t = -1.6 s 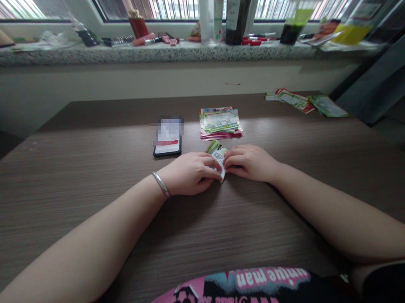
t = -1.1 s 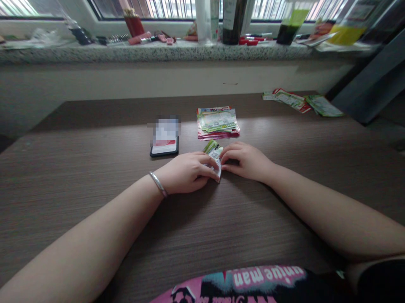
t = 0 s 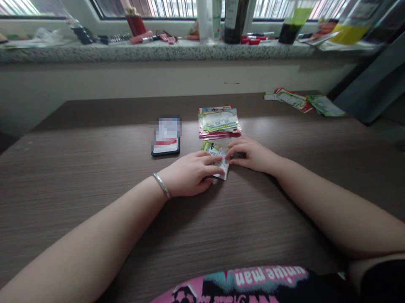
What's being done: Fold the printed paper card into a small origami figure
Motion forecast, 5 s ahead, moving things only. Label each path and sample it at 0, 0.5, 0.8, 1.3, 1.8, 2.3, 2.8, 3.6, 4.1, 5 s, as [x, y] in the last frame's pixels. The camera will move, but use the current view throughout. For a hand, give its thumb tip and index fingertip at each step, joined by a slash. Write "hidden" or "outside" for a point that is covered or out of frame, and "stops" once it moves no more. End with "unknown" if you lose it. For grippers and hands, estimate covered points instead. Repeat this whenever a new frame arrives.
left hand: [212, 180]/[225, 175] [211, 180]/[224, 175] [211, 179]/[223, 174] [212, 181]/[225, 174] [216, 179]/[227, 174] [215, 176]/[227, 173] [216, 176]/[227, 174] [214, 174]/[221, 172] [221, 179]/[220, 140] [219, 170]/[221, 146]
right hand: [228, 164]/[226, 160] [232, 158]/[228, 159] [230, 162]/[224, 157] [226, 161]/[223, 161] [227, 158]/[226, 156] [226, 158]/[227, 157] [225, 155]/[229, 147] [225, 153]/[233, 153] [223, 158]/[229, 155] [226, 157]/[226, 156]

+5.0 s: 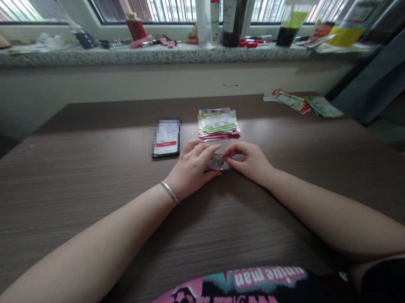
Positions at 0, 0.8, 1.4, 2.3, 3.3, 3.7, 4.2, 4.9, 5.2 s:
folded printed paper card: [216, 162] [211, 151] [216, 152] [219, 154] stops
left hand: [219, 171]/[220, 148] [218, 158]/[212, 152] [220, 161]/[219, 158] [219, 159]/[218, 157] [219, 160]/[217, 161] [218, 162]/[217, 163] [217, 164]/[216, 165] [215, 165]/[217, 167] [216, 165]/[213, 169]
right hand: [225, 159]/[225, 158] [219, 162]/[222, 156] [222, 158]/[225, 154] [227, 158]/[227, 157] [228, 160]/[230, 161] [228, 161]/[226, 162] [225, 163]/[225, 164] [224, 164]/[224, 166] [224, 165]/[223, 167]

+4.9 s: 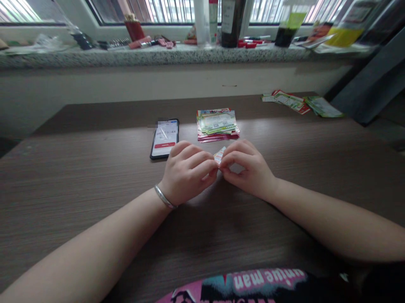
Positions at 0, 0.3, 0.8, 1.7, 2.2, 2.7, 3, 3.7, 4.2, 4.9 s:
folded printed paper card: [220, 157] [218, 156] [217, 158] [217, 157] [217, 153] [217, 155] [214, 149] [220, 162] stops
left hand: [214, 167]/[215, 169] [214, 167]/[212, 171] [214, 169]/[211, 173] [212, 168]/[209, 173] [211, 165]/[210, 170] [207, 155]/[208, 156] [209, 157]/[212, 157] [213, 171]/[217, 167] [210, 169]/[212, 170] [217, 183]/[220, 180]
right hand: [223, 166]/[222, 168] [223, 167]/[221, 169] [224, 166]/[224, 168] [227, 161]/[226, 163] [229, 158]/[226, 160] [228, 156]/[227, 153] [228, 157]/[226, 156] [228, 158]/[224, 158] [227, 166]/[223, 168] [233, 167]/[228, 165]

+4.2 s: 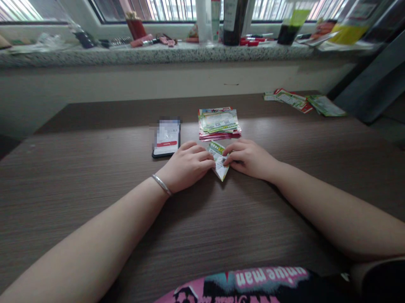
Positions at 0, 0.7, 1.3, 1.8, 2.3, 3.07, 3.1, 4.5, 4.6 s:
left hand: [212, 167]/[213, 168] [219, 180]/[222, 177] [218, 182]/[225, 178] [218, 182]/[226, 180] [218, 182]/[227, 180] [219, 183]/[229, 178] [219, 183]/[230, 178] [219, 173]/[218, 168] [219, 175]/[219, 161]
right hand: [229, 164]/[225, 166] [235, 164]/[230, 163] [233, 167]/[228, 170] [229, 170]/[226, 169] [227, 164]/[226, 162] [228, 156]/[227, 156] [228, 156]/[227, 156] [229, 156]/[234, 156] [229, 156]/[234, 157]

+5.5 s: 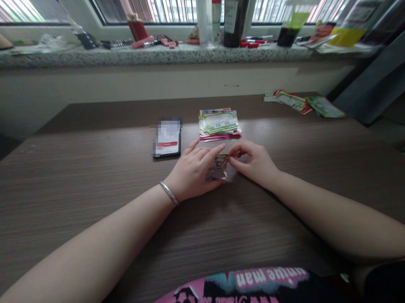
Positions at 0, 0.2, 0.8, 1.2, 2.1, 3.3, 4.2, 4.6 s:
folded printed paper card: [220, 166] [219, 164] [222, 164] [218, 163] [216, 155] [220, 154] stops
left hand: [223, 180]/[225, 148] [221, 176]/[222, 156] [219, 177]/[222, 140] [224, 173]/[220, 158] [219, 160]/[217, 153] [220, 161]/[219, 159] stops

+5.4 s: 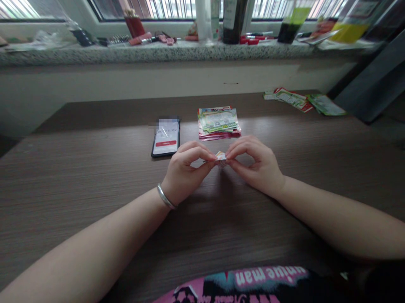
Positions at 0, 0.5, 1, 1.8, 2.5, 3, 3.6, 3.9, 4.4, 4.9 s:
folded printed paper card: [221, 157] [221, 156] [222, 156] [220, 154] [220, 155] [219, 154] [216, 149] [219, 150] [218, 162] [221, 164]
left hand: [219, 162]/[215, 163] [220, 163]/[217, 163] [221, 164]/[221, 167] [219, 166]/[214, 170] [218, 165]/[215, 171] [217, 164]/[213, 169] [208, 154]/[212, 154] [210, 161]/[220, 159] [214, 167]/[224, 158] [215, 164]/[216, 162]
right hand: [228, 160]/[230, 162] [229, 162]/[229, 162] [227, 166]/[226, 168] [224, 164]/[224, 165] [227, 159]/[227, 161] [228, 159]/[228, 160] [227, 158]/[228, 159] [226, 160]/[225, 150] [226, 162]/[220, 151] [230, 159]/[229, 159]

